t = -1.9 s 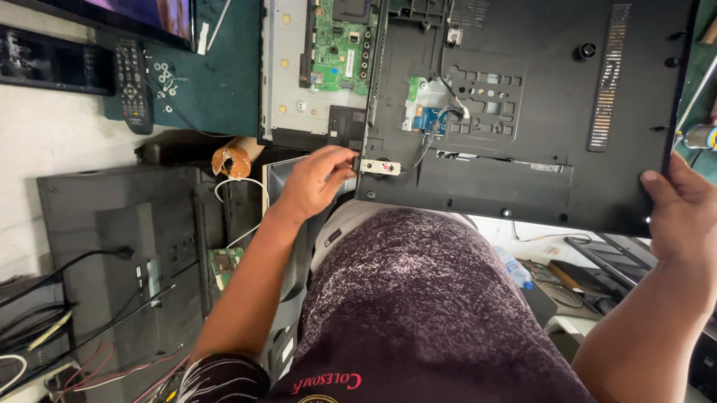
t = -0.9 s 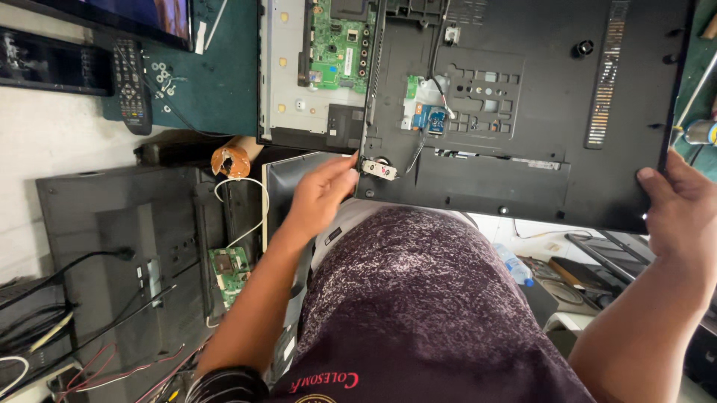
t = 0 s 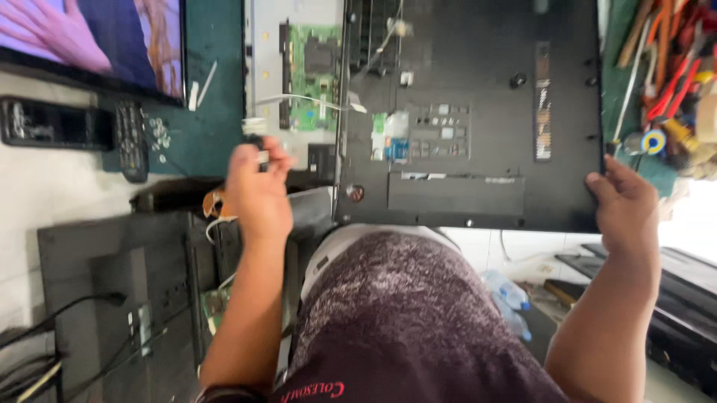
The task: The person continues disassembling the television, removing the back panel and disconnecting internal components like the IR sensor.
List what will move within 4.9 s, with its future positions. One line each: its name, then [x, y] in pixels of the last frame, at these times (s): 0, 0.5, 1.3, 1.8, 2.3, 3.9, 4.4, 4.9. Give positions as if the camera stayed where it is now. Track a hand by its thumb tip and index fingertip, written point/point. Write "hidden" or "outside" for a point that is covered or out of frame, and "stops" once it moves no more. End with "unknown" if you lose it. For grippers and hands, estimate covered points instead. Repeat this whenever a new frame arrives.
black plastic TV back panel: [470, 101] [492, 51] outside outside outside hidden hidden hidden
small IR sensor board with cable: [257, 146] [199, 170] [253, 71] [418, 67] [534, 38] hidden outside hidden
left hand: [254, 161]/[271, 154] [181, 184]/[206, 139] [310, 85]/[263, 43] [426, 73]/[440, 51] [542, 63]/[594, 46] [468, 64]/[448, 10] unknown
right hand: [593, 184]/[605, 165] [636, 187]/[641, 152] outside unknown

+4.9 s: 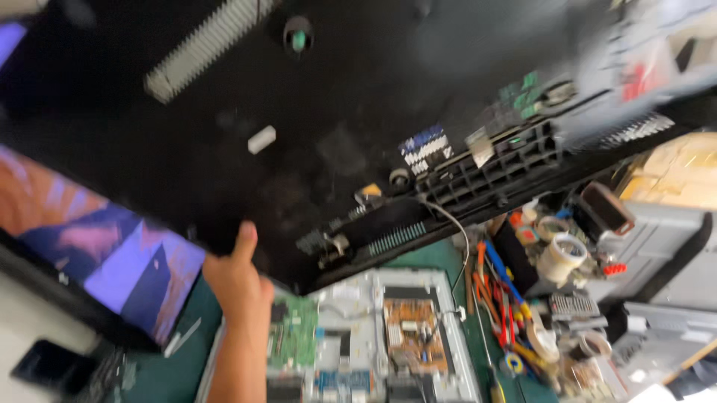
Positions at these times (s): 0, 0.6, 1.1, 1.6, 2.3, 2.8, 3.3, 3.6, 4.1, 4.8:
black plastic TV back panel: [336, 112] [281, 122] [221, 122] [147, 123] [197, 174] [275, 208] [367, 170] [388, 154] [385, 154] [392, 190]
small IR sensor board with cable: [462, 302] [401, 314] [341, 385] [329, 266] [330, 335] [358, 287] [391, 329] [407, 350] [418, 329] [401, 314]
left hand: [250, 232]/[233, 223] [235, 267]/[216, 253] [215, 277]/[192, 266] [201, 249]/[171, 256] [215, 215]/[205, 218] [305, 231]/[293, 228] [364, 289]/[386, 291] [409, 359]/[410, 350] [430, 339]/[417, 337] [398, 317]/[393, 312]
right hand: [638, 114]/[649, 108] [399, 194]/[398, 190] [376, 199]/[370, 186] [347, 280]/[350, 274] [427, 248]/[415, 228] unknown

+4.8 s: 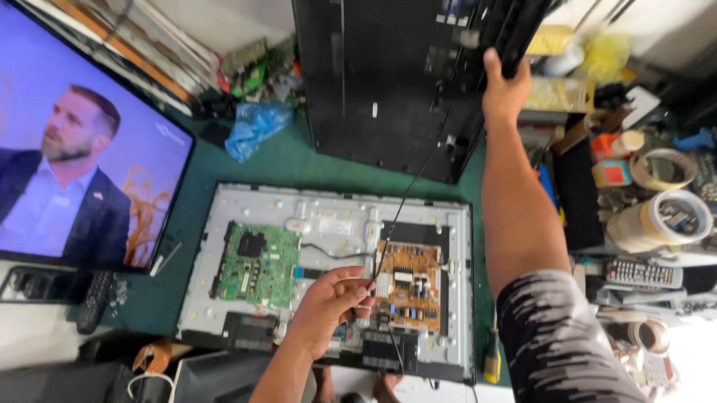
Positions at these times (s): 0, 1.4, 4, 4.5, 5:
black plastic TV back panel: [403, 73] [364, 164] outside outside outside
small IR sensor board with cable: [371, 285] [302, 352] hidden hidden hidden
left hand: [362, 294]/[364, 277] [309, 282]/[310, 263] outside unknown
right hand: [491, 48]/[499, 50] [290, 337]/[287, 341] [174, 386]/[150, 401] outside [407, 312]/[376, 296]

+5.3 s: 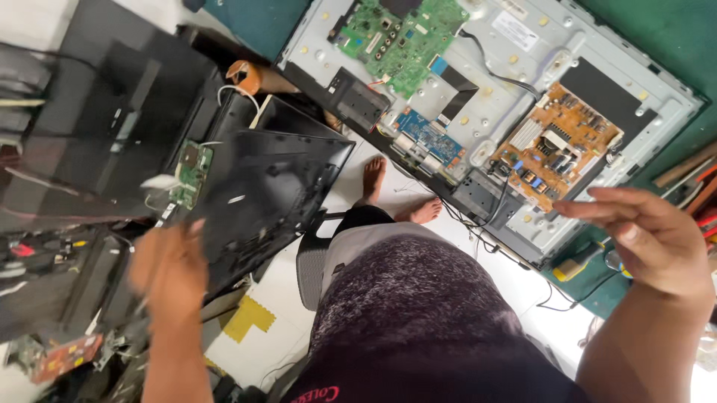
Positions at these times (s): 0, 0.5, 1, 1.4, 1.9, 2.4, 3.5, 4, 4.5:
black plastic TV back panel: [258, 201] [308, 153] [293, 146] [247, 96] [247, 96] [247, 96] [272, 170] [278, 170] [276, 180]
small IR sensor board with cable: [160, 190] [298, 150] [280, 145] [287, 142] [303, 135] [313, 131] [315, 144] [329, 169] [322, 167]
left hand: [195, 231]/[186, 247] [292, 183]/[292, 181] [288, 169]/[282, 166] [272, 148]/[277, 149] [293, 151]/[310, 176] [307, 134]/[318, 133] [259, 247]/[245, 227] [266, 242]/[260, 219] [259, 233]/[258, 216]
right hand: [622, 240]/[593, 198] [582, 252]/[563, 214] [532, 228]/[515, 196] [480, 205]/[467, 183] [317, 113]/[314, 122] [311, 153]/[319, 135] [315, 146]/[310, 141] [327, 156]/[322, 149] [325, 165]/[317, 154]

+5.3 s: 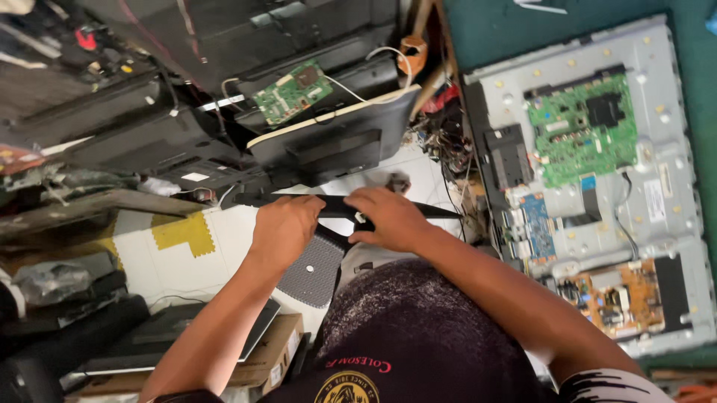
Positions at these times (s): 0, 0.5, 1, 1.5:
black plastic TV back panel: [336, 208] [310, 219] [311, 196] [290, 17]
small IR sensor board with cable: [361, 218] [390, 223] [578, 144] [506, 230]
left hand: [317, 218]/[317, 222] [258, 245]/[247, 193] [154, 217]/[159, 168] outside
right hand: [352, 242]/[349, 207] [375, 224]/[360, 208] [544, 132]/[550, 141] [671, 177]/[616, 164]

